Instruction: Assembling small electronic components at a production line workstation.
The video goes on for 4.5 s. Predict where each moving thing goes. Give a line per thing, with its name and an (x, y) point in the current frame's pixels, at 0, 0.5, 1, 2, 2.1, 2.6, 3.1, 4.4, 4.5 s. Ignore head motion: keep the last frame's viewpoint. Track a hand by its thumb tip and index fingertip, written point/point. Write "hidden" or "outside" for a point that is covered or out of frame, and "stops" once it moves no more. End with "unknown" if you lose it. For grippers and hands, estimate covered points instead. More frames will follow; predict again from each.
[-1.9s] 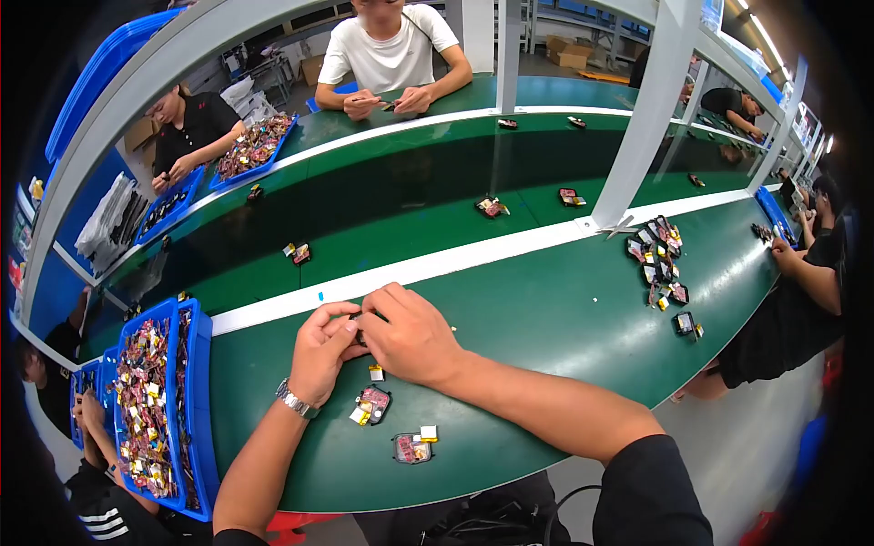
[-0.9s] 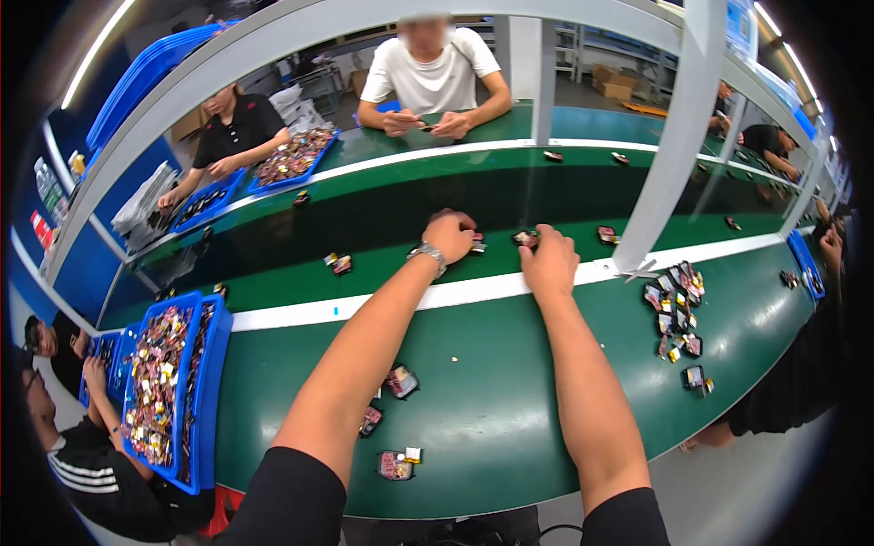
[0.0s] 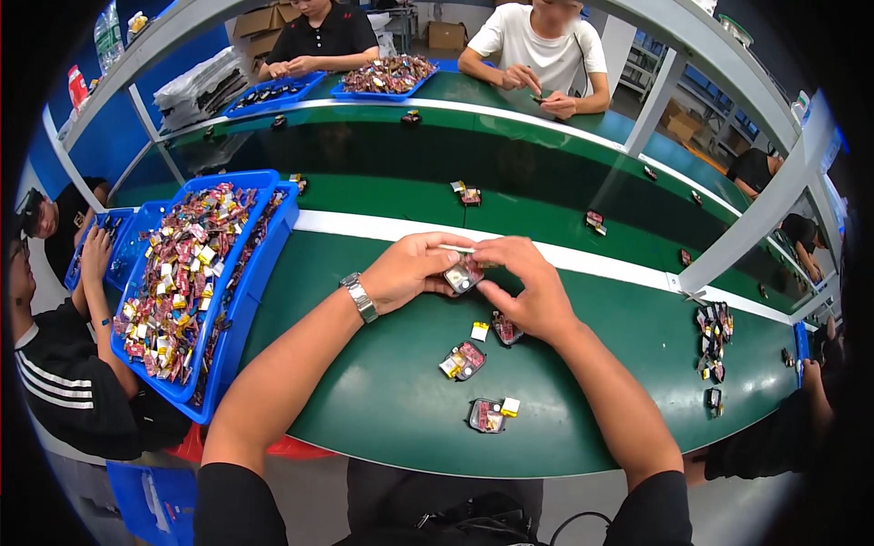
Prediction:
black casing with red circuit board and battery: (463, 274) (467, 271) (471, 275) (472, 278) (471, 277) (471, 258) (450, 252) (458, 266) (457, 266)
left hand: (456, 253)/(473, 249) (457, 266)/(467, 252) (463, 283)/(478, 260) (464, 278)/(477, 263) (463, 277)/(476, 263) (452, 276)/(461, 260) (439, 260)/(439, 241) (446, 264)/(452, 248) (445, 264)/(452, 248)
right hand: (484, 288)/(478, 258) (481, 289)/(481, 276) (481, 286)/(481, 281) (485, 291)/(485, 286) (483, 290)/(484, 285) (470, 288)/(472, 274) (449, 283)/(446, 277) (467, 285)/(463, 276) (467, 285)/(463, 276)

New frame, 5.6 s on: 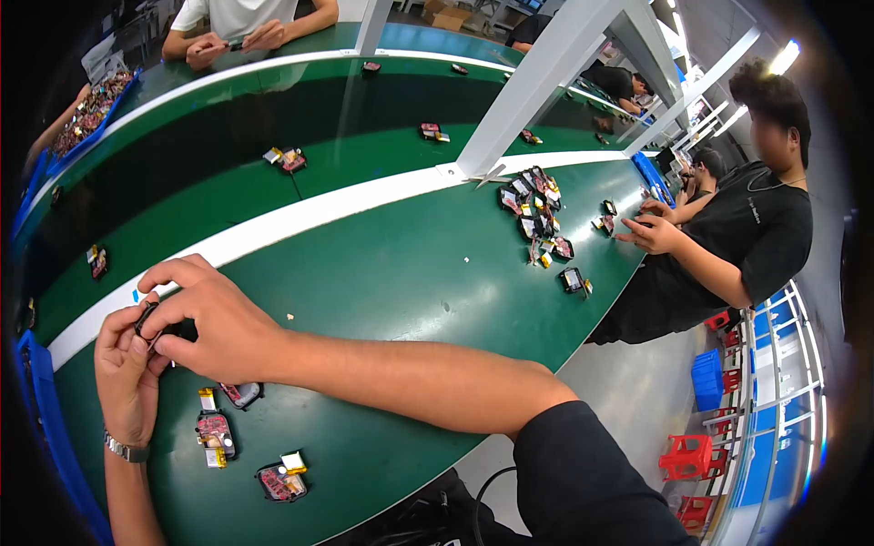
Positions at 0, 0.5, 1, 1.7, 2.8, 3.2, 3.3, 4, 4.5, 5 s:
black casing with red circuit board and battery: (153, 324) (156, 319) (154, 318) hidden (124, 325) (77, 364) (73, 368) (66, 367) (84, 350) (274, 418)
black casing with red circuit board and battery: (288, 160) (288, 160) (288, 160) (288, 160) (288, 160) (288, 160) (288, 160) (288, 160) (288, 160) (346, 135)
left hand: (136, 336)/(137, 308) (129, 339)/(129, 310) (132, 335)/(131, 309) (135, 326)/(141, 302) (163, 326)/(161, 296) (169, 325)/(163, 291) (168, 325)/(163, 291) (167, 328)/(168, 291) (166, 324)/(170, 296) (165, 287)/(167, 274)
right hand: (166, 347)/(155, 342) (164, 344)/(157, 342) (170, 344)/(163, 344) (163, 331)/(161, 315) (173, 321)/(165, 306) (172, 320)/(164, 304) (173, 316)/(165, 300) (179, 324)/(171, 313) (182, 327)/(182, 319) (348, 145)/(370, 118)

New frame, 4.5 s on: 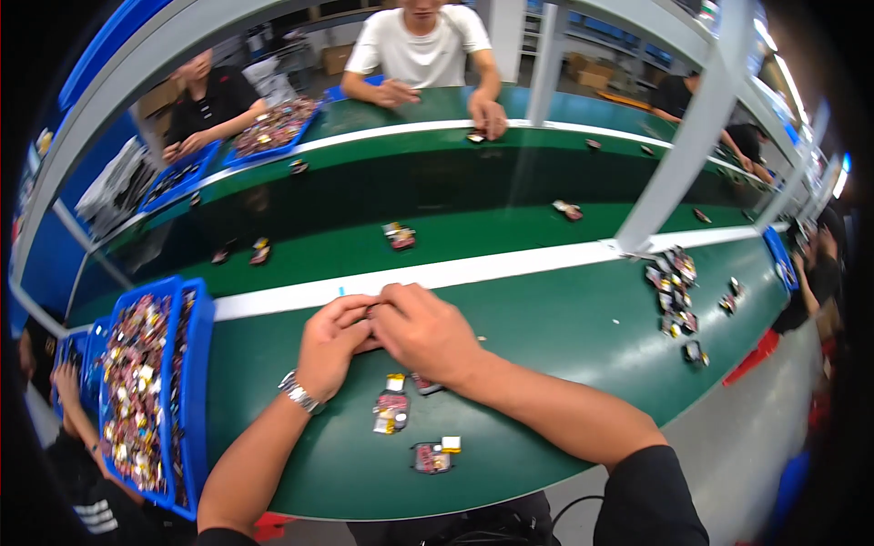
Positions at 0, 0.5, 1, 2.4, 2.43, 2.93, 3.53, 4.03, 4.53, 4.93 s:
black casing with red circuit board and battery: (371, 313) (458, 329) (540, 237) (601, 234) stops
black casing with red circuit board and battery: (569, 210) (564, 202) (561, 197) (375, 348) stops
black casing with red circuit board and battery: (400, 236) (400, 236) hidden (369, 263) (368, 266) (340, 293) (346, 295) (341, 310) (335, 303) (376, 310)
left hand: (362, 321)/(369, 301) (365, 293)/(368, 284) (469, 217)/(471, 206) (322, 298)/(331, 286) (311, 283)/(325, 280) (330, 294)/(333, 272) (347, 311)/(346, 279) (351, 315)/(351, 285) (347, 322)/(347, 296) (372, 328)/(375, 293)
right hand: (381, 326)/(385, 320) (527, 212)/(546, 193) (561, 208)/(575, 201) (385, 288)/(387, 244) (387, 292)/(386, 247) (375, 310)/(369, 272) (374, 324)/(373, 308) (377, 324)/(378, 308) (369, 325)/(368, 310) (390, 323)/(384, 315)

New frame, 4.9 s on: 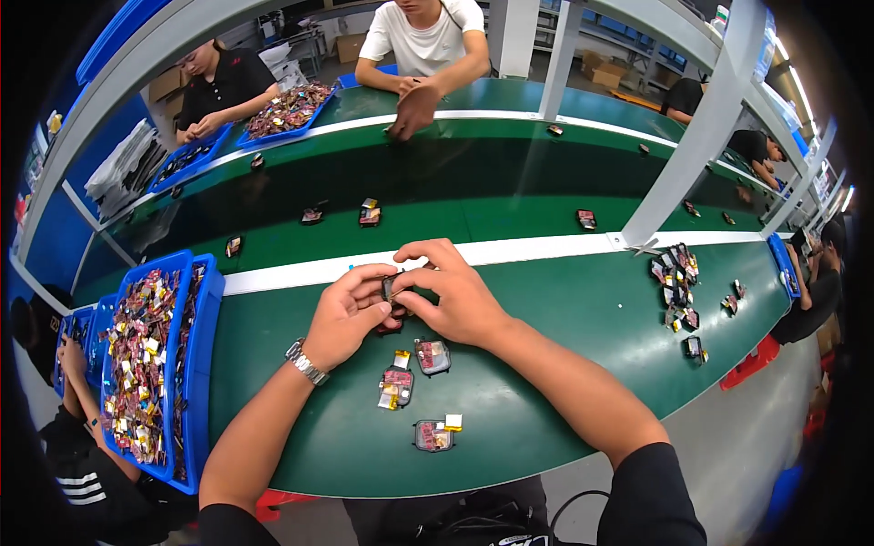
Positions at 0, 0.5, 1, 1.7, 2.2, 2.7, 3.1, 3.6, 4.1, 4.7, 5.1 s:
black casing with red circuit board and battery: (391, 289) (436, 290) (407, 281) (391, 287) (388, 283) (393, 285) (398, 283) (379, 280) (388, 287) (405, 287) (388, 286)
left hand: (387, 304)/(392, 271) (382, 301)/(390, 277) (383, 300)/(390, 277) (382, 295)/(394, 274) (373, 287)/(382, 267) (402, 285)/(414, 264) (406, 275)/(418, 256) (391, 282)/(399, 263) (403, 281)/(413, 266) (408, 280)/(414, 271) (393, 290)/(399, 277)
right hand: (405, 300)/(400, 291) (404, 308)/(403, 301) (404, 306)/(403, 297) (401, 306)/(397, 294) (394, 309)/(389, 292) (421, 299)/(409, 287) (431, 283)/(429, 277) (410, 291)/(405, 274) (416, 288)/(412, 274) (429, 282)/(430, 264) (403, 288)/(407, 275)

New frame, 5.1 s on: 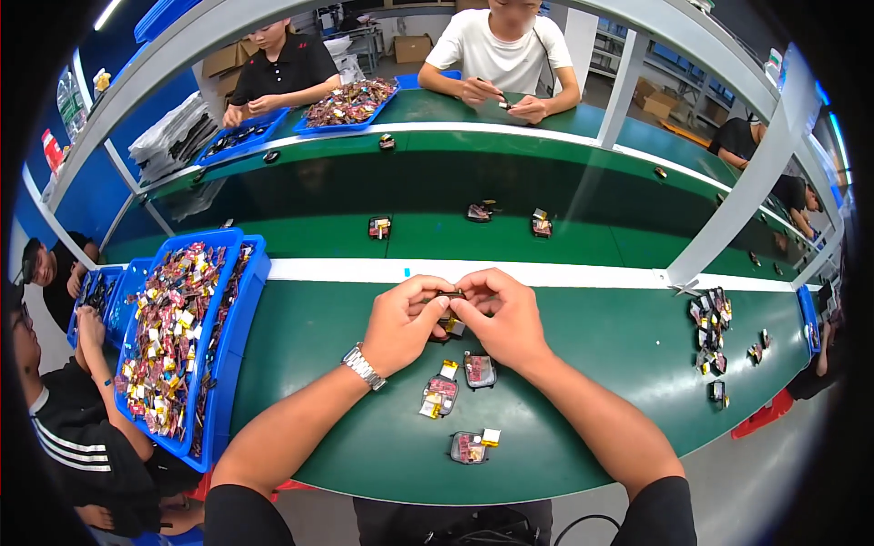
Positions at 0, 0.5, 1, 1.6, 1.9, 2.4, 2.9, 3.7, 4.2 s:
black casing with red circuit board and battery: (452, 300) (589, 232) (607, 234) (672, 243) stops
black casing with red circuit board and battery: (541, 222) (541, 222) (561, 225) (443, 318) (447, 310) stops
left hand: (444, 300)/(451, 289) (453, 323)/(459, 297) (455, 304)/(455, 305) (438, 294)/(456, 288) (442, 300)/(454, 283) (442, 307)/(452, 287) stops
right hand: (454, 301)/(460, 288) (596, 220)/(602, 224) (565, 225)/(577, 213) (467, 328)/(453, 288) (459, 312)/(461, 295) (465, 317)/(462, 306) (462, 319)/(461, 315) (460, 313)/(452, 309) (456, 320)/(456, 314)

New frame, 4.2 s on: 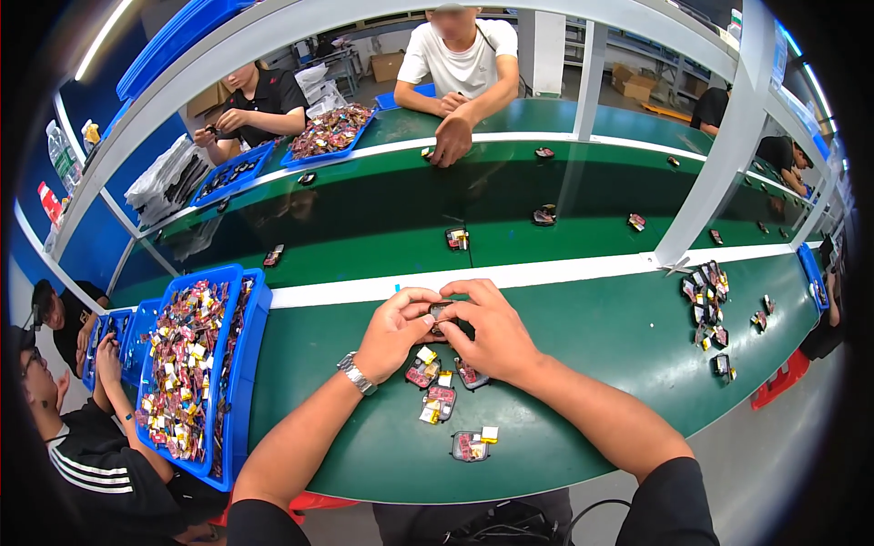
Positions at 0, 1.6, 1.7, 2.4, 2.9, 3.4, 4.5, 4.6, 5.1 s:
black casing with red circuit board and battery: (440, 315) (455, 304) (460, 300) (443, 308) (446, 313) (444, 309) (486, 299) (479, 302) (445, 318)
left hand: (432, 318)/(437, 299) (443, 316)/(451, 298) (445, 317)/(455, 295) (433, 311)/(442, 293) (435, 312)/(445, 294) (434, 313)/(445, 296) (464, 306)/(474, 293) (444, 312)/(453, 298) (434, 314)/(439, 304)
right hand: (449, 326)/(448, 321) (441, 326)/(433, 314) (452, 325)/(443, 314) (452, 313)/(450, 303) (451, 319)/(448, 305) (449, 318)/(447, 304) (478, 311)/(474, 297) (453, 316)/(449, 301) (446, 315)/(446, 302)

